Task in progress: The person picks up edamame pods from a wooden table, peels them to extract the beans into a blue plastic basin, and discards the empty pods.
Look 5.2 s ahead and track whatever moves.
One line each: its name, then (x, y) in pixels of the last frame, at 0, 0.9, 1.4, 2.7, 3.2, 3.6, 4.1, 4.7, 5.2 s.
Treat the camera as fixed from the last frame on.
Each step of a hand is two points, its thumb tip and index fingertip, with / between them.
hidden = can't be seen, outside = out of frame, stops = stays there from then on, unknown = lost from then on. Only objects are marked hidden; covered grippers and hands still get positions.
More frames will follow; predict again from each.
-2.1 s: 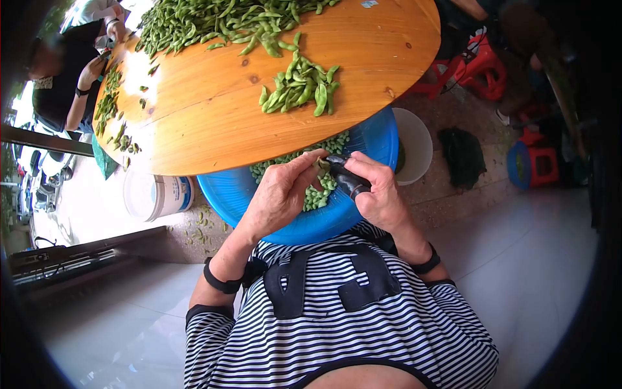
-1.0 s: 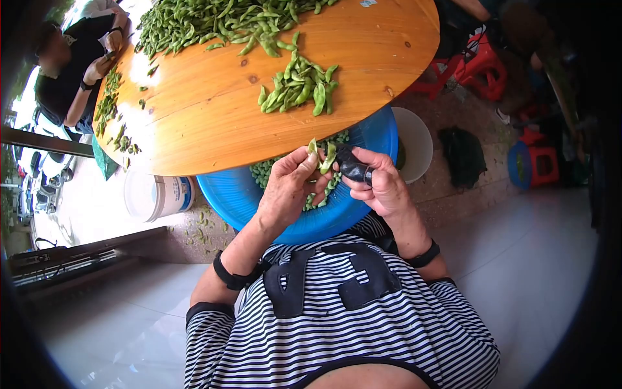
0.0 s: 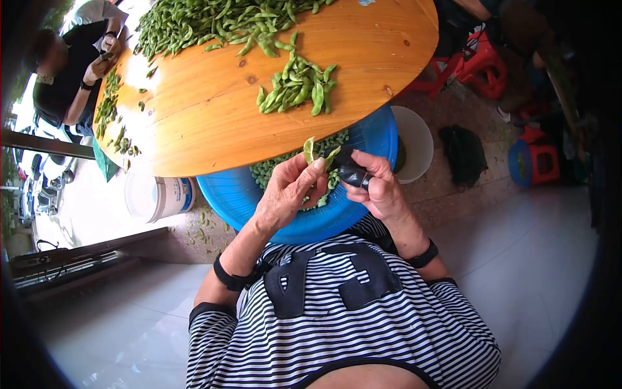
green edamame pod: hidden hidden (318, 132) (306, 162) (305, 154) (314, 156) (322, 159) (316, 152) (321, 151)
left hand: (319, 160)/(324, 174) (321, 109)/(316, 105) (316, 149)/(313, 151) (320, 161)/(315, 184) (315, 155)/(324, 159) (321, 161)/(327, 173) (316, 174)/(320, 165) (313, 163)/(314, 163) (325, 169)/(323, 167)
right hand: (358, 178)/(336, 159) (426, 157)/(419, 128) (355, 165)/(328, 153) (353, 181)/(332, 175) (350, 180)/(332, 162) (361, 175)/(339, 170) (361, 173)/(339, 167) (371, 177)/(351, 158) (359, 185)/(336, 173)

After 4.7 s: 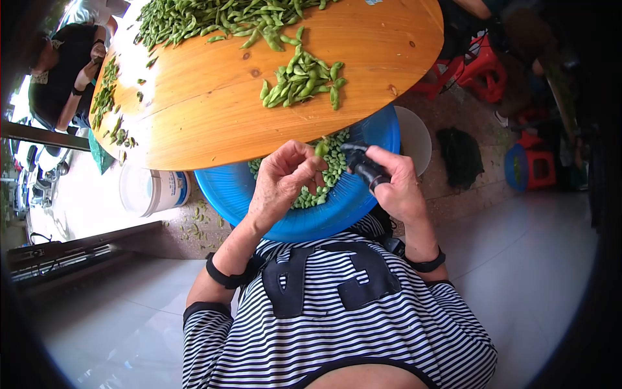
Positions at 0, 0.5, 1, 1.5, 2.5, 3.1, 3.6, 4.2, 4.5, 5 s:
green edamame pod: (321, 149) (326, 148) (326, 161) (320, 162) (317, 148) (320, 159) (313, 167) (355, 148) (386, 146) hidden
long green edamame pod: (334, 97) (334, 97) (334, 97) (334, 97) (334, 97) (334, 97) (334, 97) (334, 97) (334, 97) (343, 87)
left hand: (317, 160)/(318, 160) (328, 167)/(327, 164) (326, 169)/(324, 165) (327, 167)/(323, 164) (323, 161)/(323, 166) (328, 164)/(326, 166) (301, 177)/(301, 176) (339, 155)/(346, 144) (371, 164)/(374, 145) (337, 106)/(330, 99)
right hand: (375, 177)/(355, 157) (363, 184)/(340, 171) (366, 181)/(346, 172) (357, 184)/(340, 164) (362, 180)/(344, 167) (356, 181)/(337, 171) (353, 183)/(339, 158) (442, 141)/(446, 126) (395, 156)/(397, 135) (449, 158)/(451, 137)

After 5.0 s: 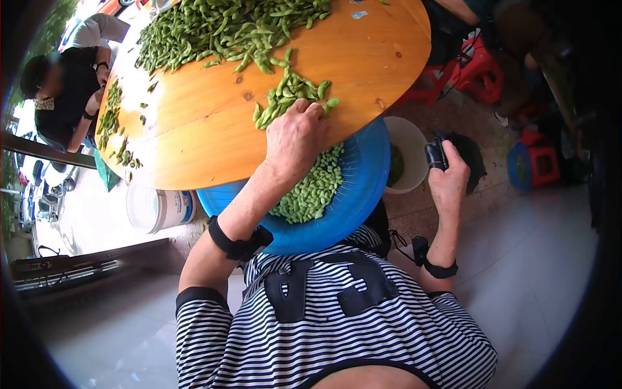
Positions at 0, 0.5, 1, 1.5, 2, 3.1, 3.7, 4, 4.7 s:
green edamame pod: hidden (316, 147) (322, 166) (315, 164) (308, 168) (323, 163) (312, 167) (314, 175) hidden
left hand: (324, 124)/(318, 118) (311, 153)/(310, 157) (312, 165)/(313, 176) (317, 169)/(314, 172) (307, 170)/(315, 184) (318, 176)/(316, 175) (321, 176)/(313, 184) (320, 182)/(326, 175) (328, 111)/(331, 103)
right hand: (439, 166)/(440, 145) (347, 172)/(325, 167) (353, 183)/(333, 172) (340, 189)/(326, 168) (339, 188)/(322, 176) (346, 187)/(327, 179) (346, 197)/(330, 180) (346, 195)/(337, 178) (403, 164)/(394, 144)

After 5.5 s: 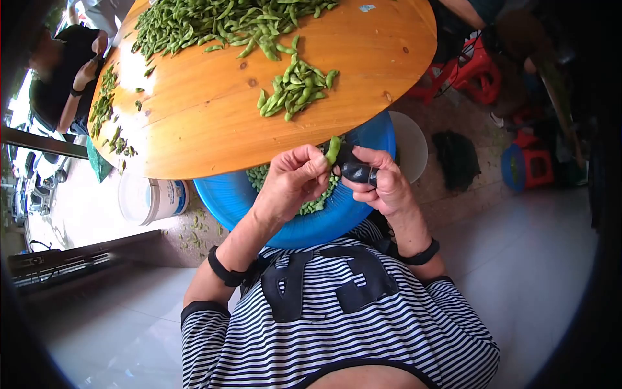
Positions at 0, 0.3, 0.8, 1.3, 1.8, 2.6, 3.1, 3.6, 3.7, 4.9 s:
long green edamame pod: (332, 151) (331, 158) (324, 168) (359, 151) hidden hidden hidden hidden hidden hidden
left hand: (323, 157)/(324, 168) (337, 165)/(327, 171) (318, 169)/(330, 176) (320, 184)/(329, 173) (288, 116)/(286, 107) (317, 167)/(314, 170) (325, 170)/(317, 171) (316, 162)/(322, 168) (314, 168)/(320, 168) (319, 143)/(319, 144)
right hand: (364, 172)/(339, 164) (358, 184)/(338, 176) (358, 192)/(340, 179) (385, 179)/(373, 163) (423, 163)/(419, 143) (358, 179)/(334, 170) (352, 184)/(333, 170) (346, 190)/(337, 171) (346, 191)/(337, 172) (360, 175)/(338, 159)

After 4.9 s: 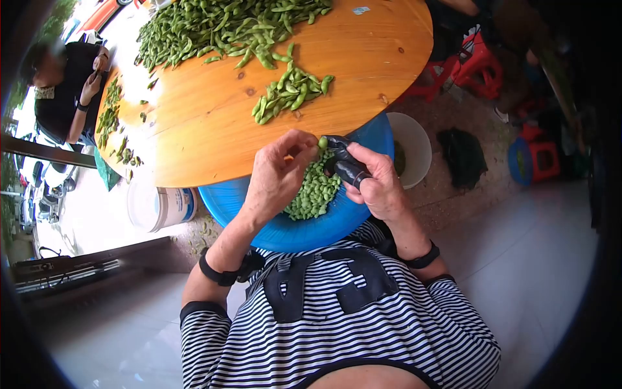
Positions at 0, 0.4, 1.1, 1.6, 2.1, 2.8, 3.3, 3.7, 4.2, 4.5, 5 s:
green edamame pod: (323, 143) (322, 159) (325, 159) (328, 169) (322, 167) (320, 170) (336, 163) hidden hidden hidden hidden
green edamame pod: hidden hidden hidden hidden hidden hidden hidden hidden (315, 123) (298, 118) (324, 148)
left hand: (314, 149)/(314, 150) (312, 165)/(315, 159) (315, 166)/(317, 162) (326, 173)/(324, 175) (318, 164)/(326, 175) (311, 168)/(324, 160) (318, 181)/(329, 165) (300, 114)/(300, 107) (311, 136)/(308, 124) (296, 129)/(293, 120) (323, 163)/(315, 163)
right hand: (356, 179)/(333, 164) (351, 184)/(326, 170) (352, 186)/(332, 169) (354, 187)/(336, 178) (353, 193)/(333, 178) (346, 190)/(335, 170) (366, 183)/(355, 168) (433, 172)/(431, 151) (362, 168)/(342, 152) (348, 157)/(326, 141) (355, 181)/(330, 172)

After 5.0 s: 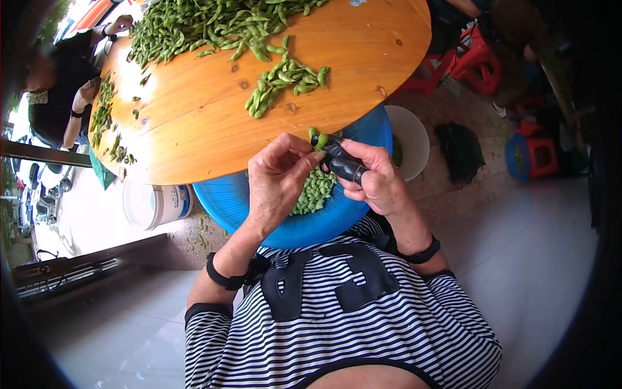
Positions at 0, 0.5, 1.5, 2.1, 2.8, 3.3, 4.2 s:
green edamame pod: (321, 142) (331, 169) (318, 172) (319, 176) (318, 167) (315, 170) (329, 171)
left hand: (320, 157)/(312, 157) (332, 181)/(323, 160) (322, 177)/(322, 171) (317, 185)/(324, 184) (319, 178)/(312, 182) (314, 182)/(309, 190) (329, 179)/(324, 171)
right hand: (353, 176)/(327, 166) (364, 193)/(342, 183) (353, 200)/(336, 183) (350, 199)/(331, 194) (349, 198)/(324, 186) (346, 195)/(326, 174) (346, 186)/(339, 164)

